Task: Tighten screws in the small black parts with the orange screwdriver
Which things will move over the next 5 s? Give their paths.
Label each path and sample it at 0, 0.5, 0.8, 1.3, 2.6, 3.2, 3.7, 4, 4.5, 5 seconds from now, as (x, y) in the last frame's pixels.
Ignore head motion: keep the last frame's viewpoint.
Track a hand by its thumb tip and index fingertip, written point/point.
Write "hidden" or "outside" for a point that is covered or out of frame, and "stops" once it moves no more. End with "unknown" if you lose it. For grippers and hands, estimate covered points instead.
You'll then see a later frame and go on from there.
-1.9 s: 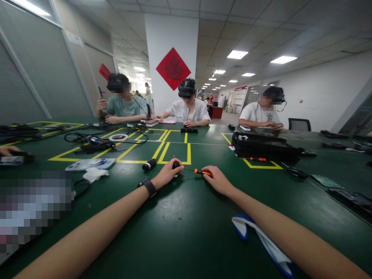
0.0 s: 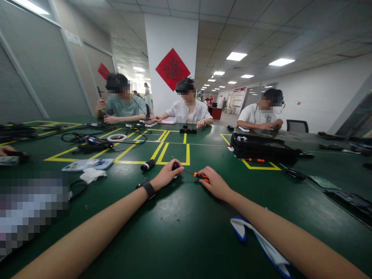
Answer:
right hand: (201, 180)/(198, 176) (202, 179)/(201, 175) (204, 175)/(203, 177) (205, 175)/(204, 177) (204, 174)/(205, 176) (205, 176)/(204, 174) (205, 176)/(202, 174) (203, 178)/(202, 173) (204, 175)/(203, 177) (205, 174)/(204, 174)

